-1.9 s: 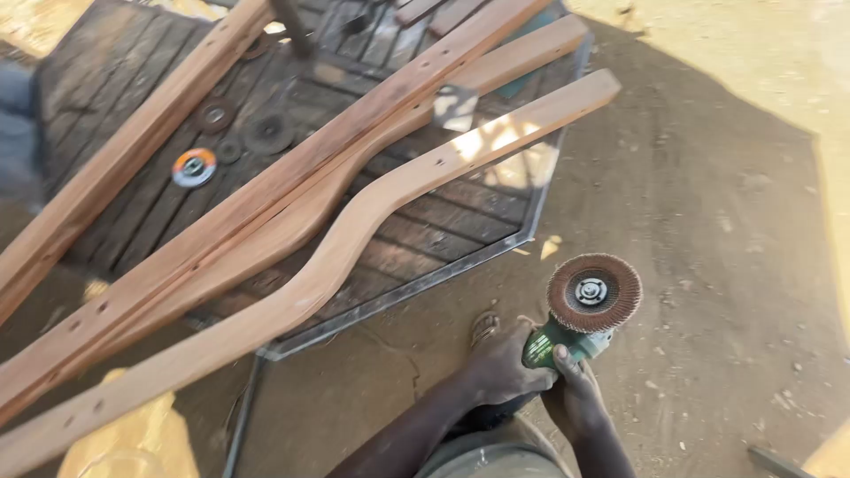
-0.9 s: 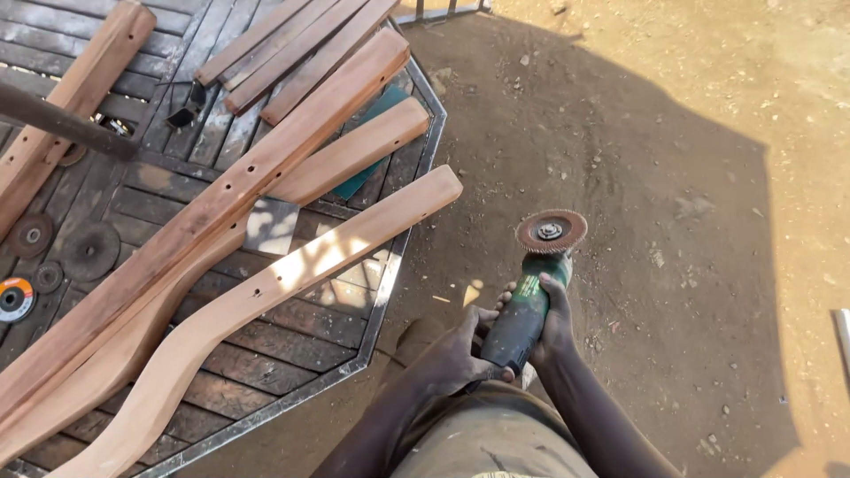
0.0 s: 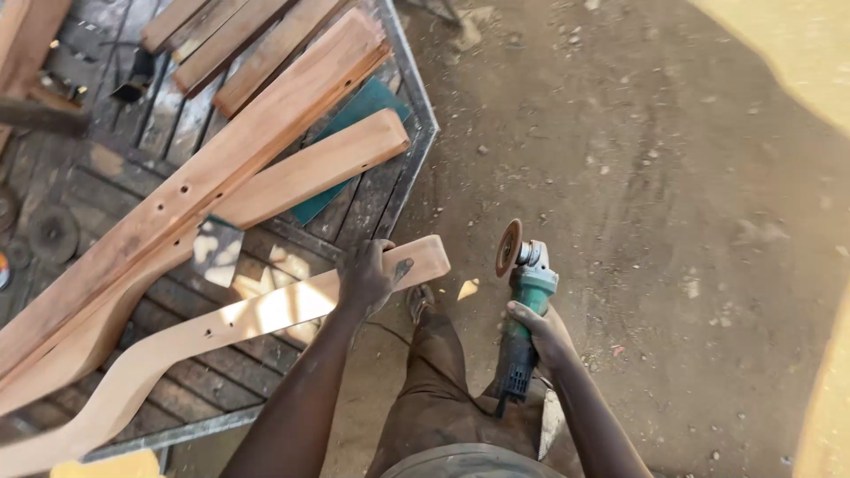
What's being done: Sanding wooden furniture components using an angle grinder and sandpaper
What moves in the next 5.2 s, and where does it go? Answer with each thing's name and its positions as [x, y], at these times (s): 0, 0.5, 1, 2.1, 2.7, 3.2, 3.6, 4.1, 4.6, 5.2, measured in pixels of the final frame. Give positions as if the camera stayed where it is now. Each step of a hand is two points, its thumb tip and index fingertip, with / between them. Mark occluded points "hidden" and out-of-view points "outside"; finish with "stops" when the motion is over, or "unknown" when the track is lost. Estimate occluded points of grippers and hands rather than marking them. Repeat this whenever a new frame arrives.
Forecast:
green angle grinder: [527, 308] [508, 311] [493, 292] [490, 292] [491, 282] [486, 277] [489, 278] [489, 278] [499, 282] [493, 290]
curved wooden chair leg: [133, 372] [197, 349] [202, 342] [202, 336] [197, 334] [195, 335] [196, 332] [203, 329] stops
left hand: [401, 265]/[391, 242] [377, 239]/[375, 259] stops
right hand: [506, 303]/[512, 305] [493, 322]/[503, 306] [481, 309]/[493, 291] [477, 309]/[490, 287] [478, 300]/[492, 282] [474, 294]/[488, 276] [475, 295]/[490, 274] [476, 292]/[492, 272] [490, 300]/[504, 283] [483, 308]/[496, 288]

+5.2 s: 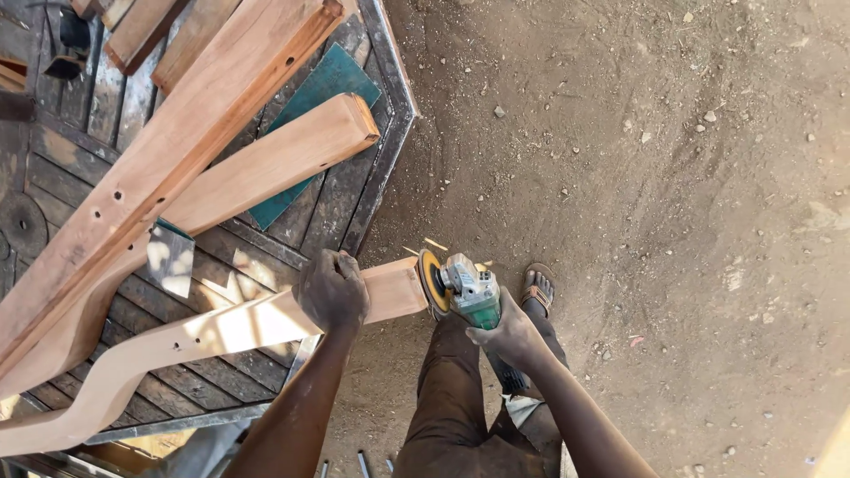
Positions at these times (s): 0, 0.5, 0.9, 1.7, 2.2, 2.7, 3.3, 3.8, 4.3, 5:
green angle grinder: [481, 309] [511, 337] [513, 339] [500, 279] [542, 343] [477, 326] [478, 315] [570, 342] [559, 361] [540, 361]
curved wooden chair leg: [117, 369] [81, 381] [70, 384] [65, 391] [81, 395] [72, 410] [68, 412] [78, 396] [6, 462] [27, 427]
left hand: [342, 254]/[343, 268] [336, 253]/[342, 265] [332, 254]/[338, 264] [330, 259]/[336, 266] [349, 285]/[329, 289] [334, 297]/[326, 291] [330, 303]/[327, 291] [361, 323]/[350, 272] [276, 379]/[314, 293] [332, 301]/[289, 266]
right hand: [466, 332]/[486, 304] [503, 364]/[510, 306] [508, 371]/[516, 313] [495, 308]/[518, 281] [534, 377]/[562, 341] [492, 357]/[482, 307] [492, 350]/[495, 308] [553, 373]/[583, 352] [538, 387]/[561, 360] [518, 386]/[543, 363]

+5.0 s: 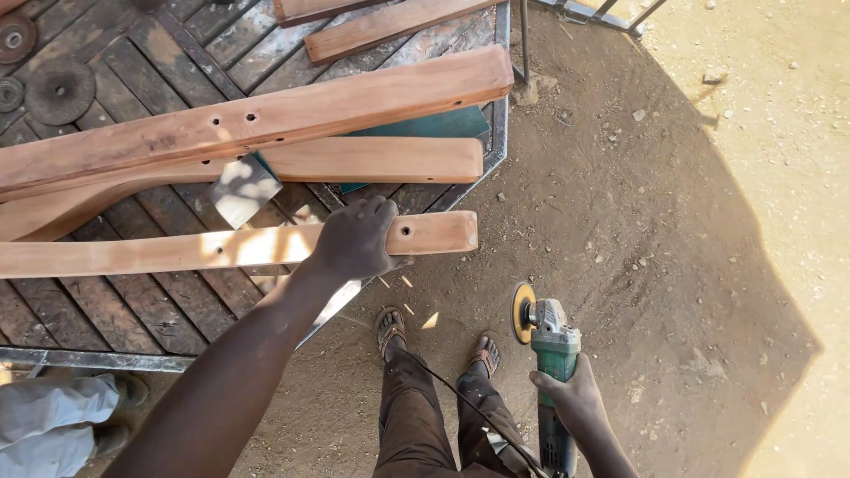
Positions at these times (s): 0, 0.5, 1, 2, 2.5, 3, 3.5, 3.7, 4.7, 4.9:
green angle grinder: [555, 361] [556, 358] [533, 316] [520, 280] [532, 314] [532, 338] [463, 330] [445, 318] [449, 318] [471, 322]
curved wooden chair leg: [86, 258] [121, 256] [120, 256] [121, 258] [120, 256] [119, 259] [158, 251] [193, 246] [183, 245] [173, 247]
left hand: [402, 262]/[389, 217] [413, 270]/[403, 236] [415, 269]/[401, 235] [409, 265]/[402, 236] [408, 264]/[402, 235] [426, 271]/[401, 239] [409, 240]/[388, 235] stops
right hand: [536, 376]/[553, 367] [537, 368]/[561, 362] [525, 343]/[551, 314] [520, 310]/[539, 286] [526, 337]/[550, 318] [517, 346]/[534, 338] [451, 327]/[465, 319] [432, 314]/[448, 310] [436, 315]/[452, 316] [460, 319]/[469, 316]

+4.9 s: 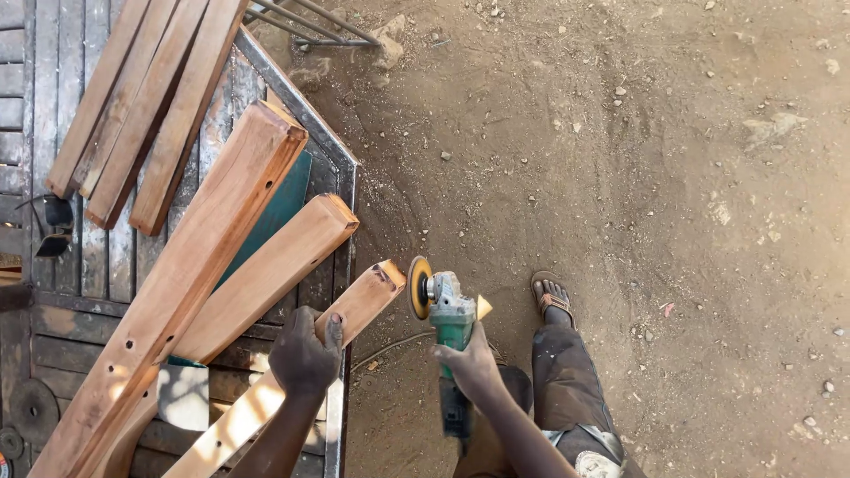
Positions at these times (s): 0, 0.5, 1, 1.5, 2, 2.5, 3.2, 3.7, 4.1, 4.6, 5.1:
green angle grinder: [453, 339] [472, 288] [460, 269] [465, 265] [536, 300] [505, 366] [468, 450] [534, 466] outside outside outside
curved wooden chair leg: [197, 461] outside outside outside outside outside outside stops
left hand: [334, 315]/[319, 327] [332, 318]/[319, 332] [343, 315]/[324, 321] [344, 315]/[323, 322] [341, 315]/[318, 322] [253, 358]/[244, 365] outside outside outside outside outside
right hand: [436, 349]/[451, 331] [469, 313]/[471, 283] [454, 296]/[463, 262] [461, 296]/[473, 271] [519, 320]/[529, 304] [478, 370]/[478, 349] [466, 412]/[460, 404] [524, 422]/[518, 410] [497, 464]/[487, 467] outside outside

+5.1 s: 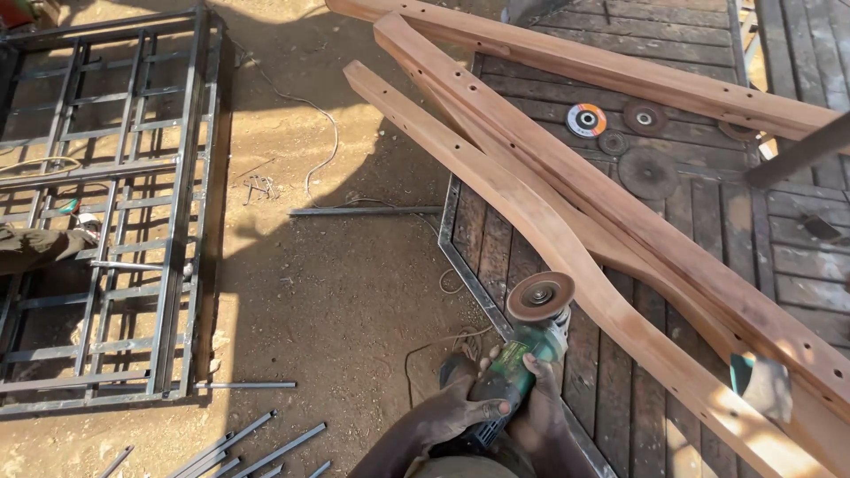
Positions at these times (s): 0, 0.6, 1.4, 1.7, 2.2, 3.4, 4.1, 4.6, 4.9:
green angle grinder: [515, 365] [345, 179] outside outside [555, 66] [545, 119] stops
curved wooden chair leg: [574, 272] [574, 272] [551, 294] [556, 300] [535, 301] [561, 294] [538, 263] stops
small grey sandpaper piece: [762, 386] [762, 386] [762, 386] [762, 386] [762, 386] [762, 386] [762, 386] [751, 360] [840, 404]
left hand: [511, 404]/[493, 385] [360, 216]/[337, 208] outside outside [508, 49]/[539, 36] [434, 136]/[440, 124] [500, 340]/[500, 336] [750, 352]/[731, 331] [829, 367]/[812, 361]
right hand: [526, 356]/[503, 349] [437, 177]/[430, 186] [441, 161]/[458, 138] [425, 159]/[440, 144] [422, 164]/[432, 146] [464, 201]/[500, 181] outside unknown

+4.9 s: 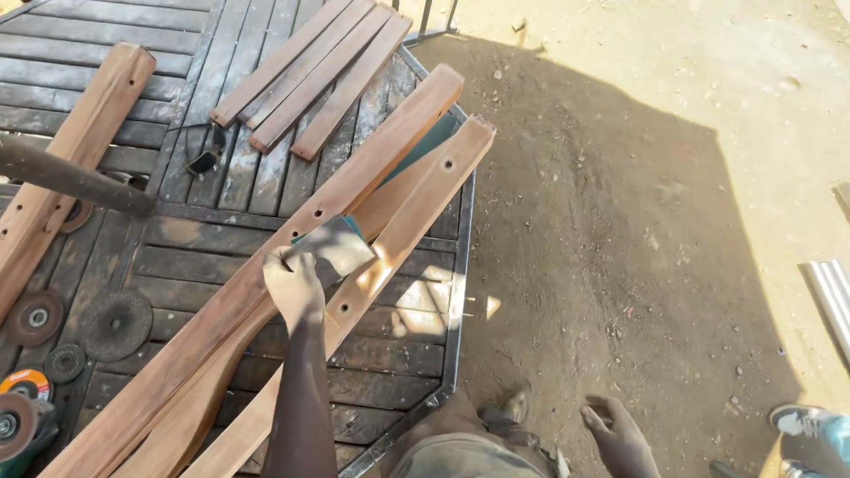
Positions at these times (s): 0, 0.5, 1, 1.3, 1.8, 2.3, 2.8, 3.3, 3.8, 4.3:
curved wooden chair leg: [252, 422] [252, 422] [427, 328] [399, 287] [425, 191] [479, 125] [479, 125] [479, 125] [460, 167] [441, 186]
small grey sandpaper piece: [333, 251] [554, 304] [601, 261] [618, 205] [569, 159] [569, 106] [589, 62] [596, 77] [594, 122] [562, 170]
left hand: [301, 251]/[299, 258] [523, 294]/[518, 273] [524, 161]/[491, 136] [510, 159]/[471, 133] [542, 143]/[518, 130] [554, 80]/[540, 104] [591, 65]/[584, 70] [613, 55]/[567, 89] [554, 173]/[521, 144] [529, 179]/[512, 163]
right hand: [582, 405]/[585, 397] [554, 290]/[533, 266] [605, 247]/[599, 240] [624, 193]/[622, 188] [576, 138]/[574, 136] [584, 82]/[593, 77] [620, 60]/[621, 52] [592, 97]/[608, 67] [611, 125]/[604, 125] [566, 173]/[570, 172]

